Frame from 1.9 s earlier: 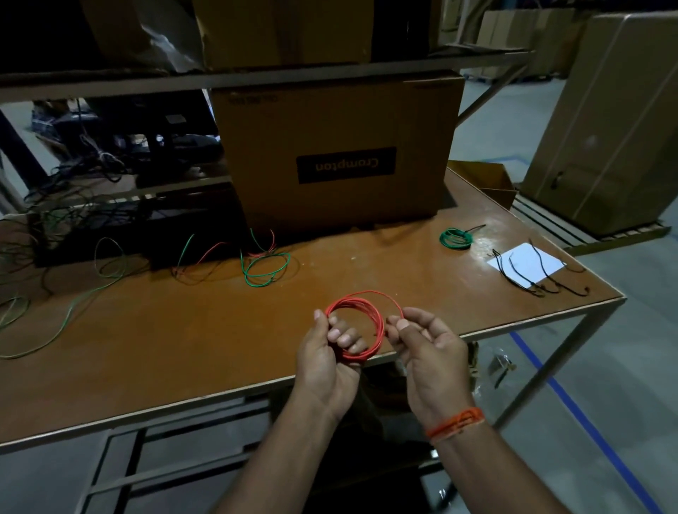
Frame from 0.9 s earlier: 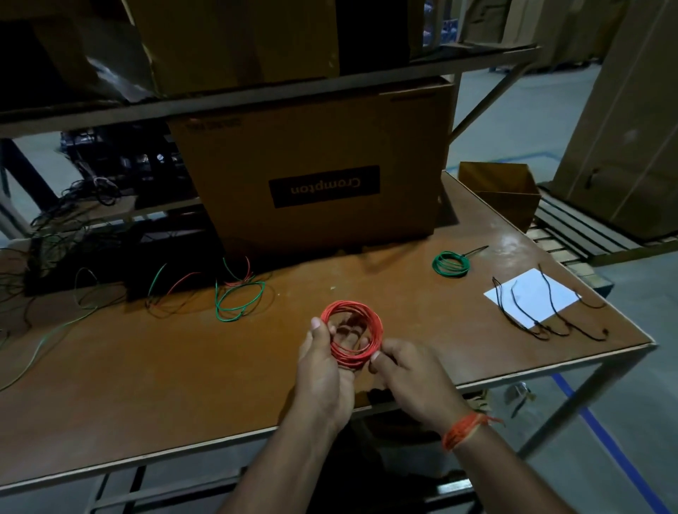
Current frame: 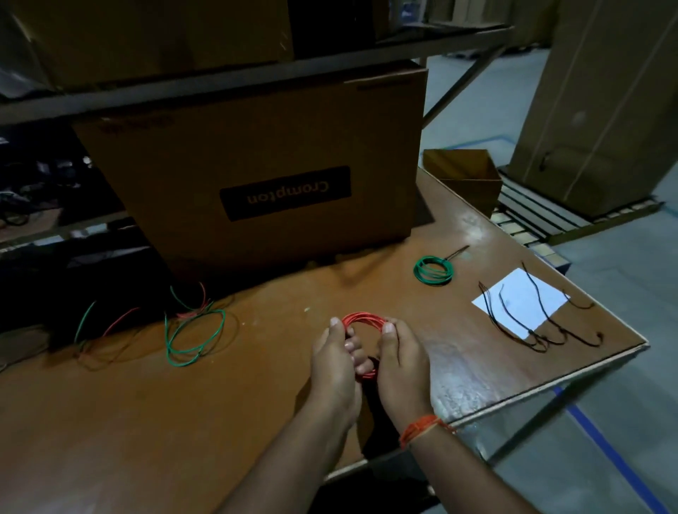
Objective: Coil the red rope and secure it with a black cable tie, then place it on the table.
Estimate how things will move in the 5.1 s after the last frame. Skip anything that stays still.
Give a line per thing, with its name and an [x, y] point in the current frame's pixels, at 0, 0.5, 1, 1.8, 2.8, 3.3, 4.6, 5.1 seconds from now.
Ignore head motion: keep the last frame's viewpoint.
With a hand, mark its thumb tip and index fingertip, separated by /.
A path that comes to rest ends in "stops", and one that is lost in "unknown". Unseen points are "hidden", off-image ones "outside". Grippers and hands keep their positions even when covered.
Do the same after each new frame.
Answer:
coiled red rope: [362, 343] [354, 338] [409, 312] [444, 327] [421, 313] [369, 295] [386, 319] [386, 323]
black cable tie: [498, 322] [498, 322] [498, 322] [493, 319] [453, 283] [408, 316] [376, 282] [378, 291]
left hand: [336, 318]/[354, 332] [344, 298]/[354, 318] [387, 294]/[398, 302] [422, 301]/[430, 308] [401, 289]/[410, 298] [348, 273]/[358, 282] [373, 289]/[384, 295] [377, 292]/[385, 292]
right hand: [390, 323]/[375, 327] [372, 300]/[374, 329] [439, 281]/[425, 310] [536, 351]/[540, 347] [473, 303]/[467, 307] [454, 314]/[448, 316] [388, 292]/[392, 287] [386, 287]/[388, 268]

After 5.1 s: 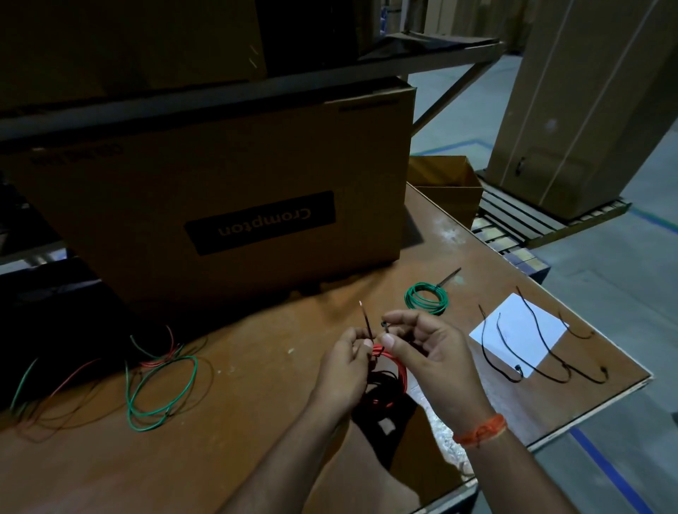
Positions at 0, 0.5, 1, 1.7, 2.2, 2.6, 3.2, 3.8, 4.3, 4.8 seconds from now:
coiled red rope: [382, 373] [352, 362] [347, 358] [353, 375] [343, 366] [347, 374] [352, 390] [347, 390] stops
black cable tie: [371, 334] [423, 280] [397, 355] [412, 361] [360, 339] [356, 336] [373, 366] [359, 364] [353, 375] [353, 374]
left hand: [370, 336]/[380, 336] [330, 328]/[335, 337] [326, 330]/[331, 335] [348, 348]/[348, 352] [323, 341]/[326, 349] [334, 339]/[342, 357] [341, 349]/[348, 362] [343, 357]/[348, 362] [342, 360]/[344, 363] [342, 359]/[344, 366]
right hand: [383, 340]/[385, 319] [432, 291]/[448, 260] [364, 376]/[334, 349] [368, 346]/[367, 368] [397, 325]/[420, 320] [349, 354]/[346, 345] [380, 344]/[382, 317] [362, 363]/[357, 360] [354, 373]/[353, 375] [352, 370]/[351, 373]

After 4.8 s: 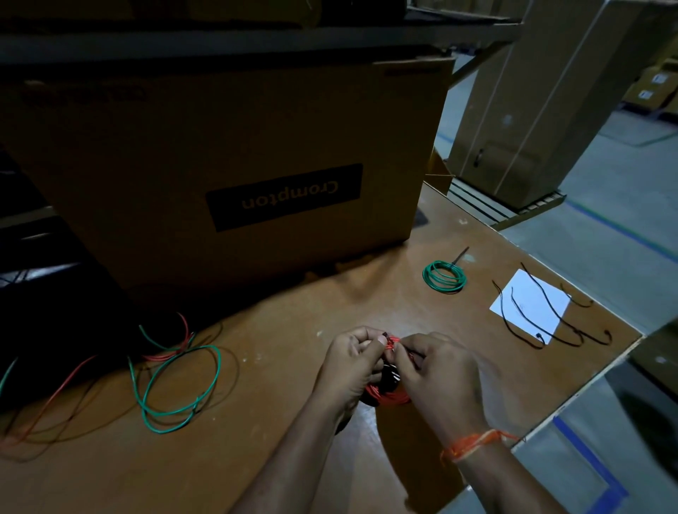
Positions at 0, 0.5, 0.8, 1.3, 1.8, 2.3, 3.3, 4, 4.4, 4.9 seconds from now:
coiled red rope: [389, 370] [388, 374] [386, 372] [384, 371] [387, 372] [391, 377] [393, 382] [395, 385] stops
left hand: [385, 338]/[388, 344] [382, 338]/[391, 346] [380, 338]/[388, 344] [386, 337]/[379, 345] [385, 340]/[386, 346] [392, 342]/[391, 354] [394, 341]/[393, 359] [394, 338]/[396, 361] [395, 339]/[397, 363] [396, 342]/[398, 367]
right hand: [398, 348]/[397, 351] [393, 341]/[394, 344] [395, 342]/[395, 347] [390, 341]/[393, 349] [394, 342]/[390, 338] [392, 341]/[391, 345] [394, 343]/[392, 337] [394, 340]/[397, 344] [396, 341]/[400, 346] [396, 340]/[402, 348]

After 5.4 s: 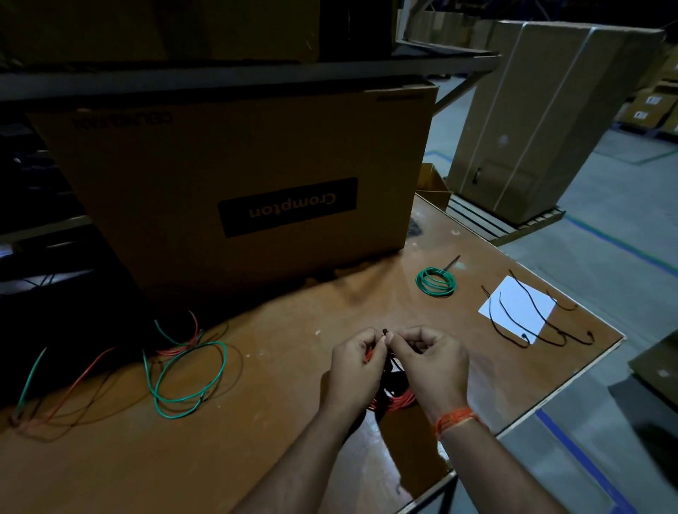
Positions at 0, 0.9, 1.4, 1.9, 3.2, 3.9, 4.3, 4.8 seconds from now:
coiled red rope: [390, 379] [394, 381] [397, 379] [413, 361] [415, 369] [422, 370] [431, 370] [434, 379]
black cable tie: [388, 346] [390, 347] [401, 343] [415, 333] [420, 339] [430, 337] [438, 334] [446, 336]
left hand: [385, 336]/[384, 359] [388, 340]/[391, 357] [395, 341]/[400, 353] [410, 319]/[419, 336] [413, 322]/[415, 348] [424, 326]/[428, 343] [432, 328]/[439, 340] [439, 336]/[441, 353]
right hand: [387, 337]/[392, 340] [390, 338]/[391, 339] [399, 332]/[399, 333] [423, 318]/[416, 310] [436, 327]/[429, 318] [437, 325]/[433, 318] [443, 320]/[436, 318] [438, 320]/[442, 319]

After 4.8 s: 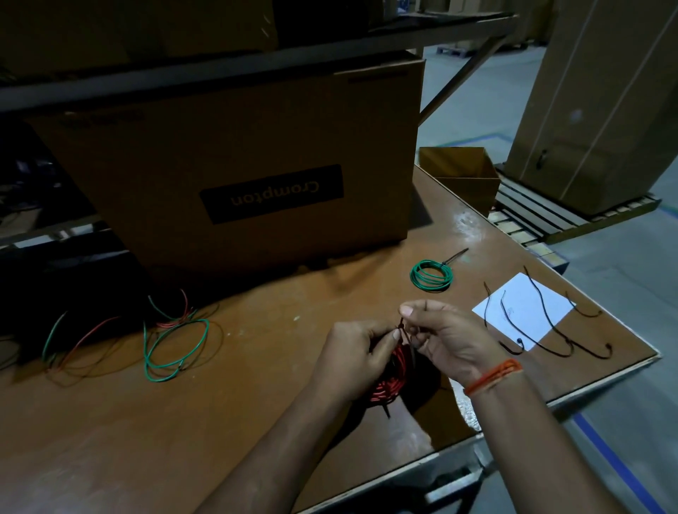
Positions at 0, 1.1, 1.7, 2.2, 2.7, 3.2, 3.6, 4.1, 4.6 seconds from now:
coiled red rope: [382, 374] [370, 367] [364, 369] [366, 365] [359, 358] [366, 367] [352, 341] [388, 318] [408, 311]
black cable tie: [404, 332] [387, 306] [379, 294] [372, 291] [375, 276] [384, 282] [326, 289] [350, 278] [373, 271]
left hand: [395, 331]/[394, 349] [376, 329]/[384, 325] [371, 323]/[379, 326] [372, 315]/[370, 336] [365, 310]/[361, 331] [368, 321]/[357, 338] [333, 303]/[342, 326] [365, 297]/[381, 307] [405, 330]/[403, 298]
right hand: [398, 314]/[403, 313] [399, 279]/[401, 278] [373, 300]/[375, 303] [368, 289]/[370, 296] [377, 259]/[379, 268] [383, 267]/[387, 273] [377, 256]/[371, 260] [407, 299]/[404, 281] [435, 295]/[423, 305]

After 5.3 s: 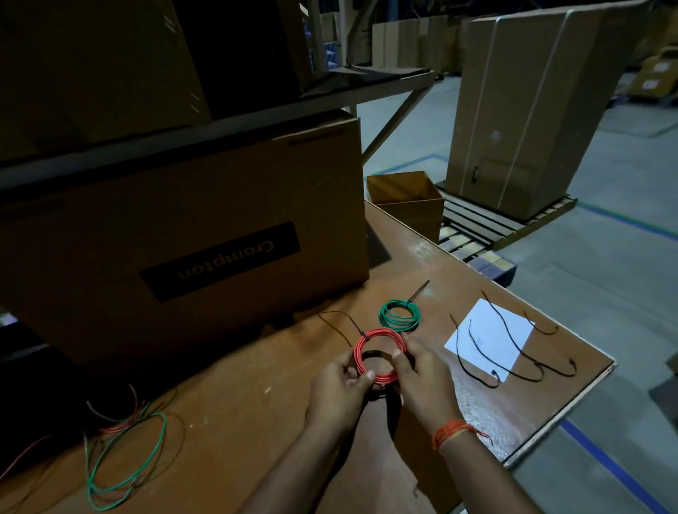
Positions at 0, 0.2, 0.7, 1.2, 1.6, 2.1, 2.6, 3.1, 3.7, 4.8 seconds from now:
coiled red rope: [380, 356] [389, 361] [422, 345] [425, 344] [423, 344] [418, 344] [417, 331] [428, 341] [421, 352] [415, 342]
black cable tie: [342, 314] [338, 331] [361, 391] [352, 397] [347, 395] [342, 392] [345, 354] [359, 350] [355, 369] hidden
left hand: [374, 373]/[369, 347] [386, 378]/[377, 369] [427, 362]/[439, 395] [399, 355]/[404, 364] [391, 336]/[390, 302] [404, 341]/[395, 344] [405, 331]/[405, 327] [430, 375]/[442, 363] [421, 360]/[414, 325] [418, 345]/[410, 320]
right hand: [396, 347]/[390, 334] [408, 353]/[405, 340] [434, 323]/[424, 312] [439, 352]/[443, 327] [419, 374]/[440, 341] [418, 378]/[423, 353] [422, 359]/[415, 342] [439, 363]/[439, 332] [432, 359]/[435, 328] [415, 352]/[416, 353]

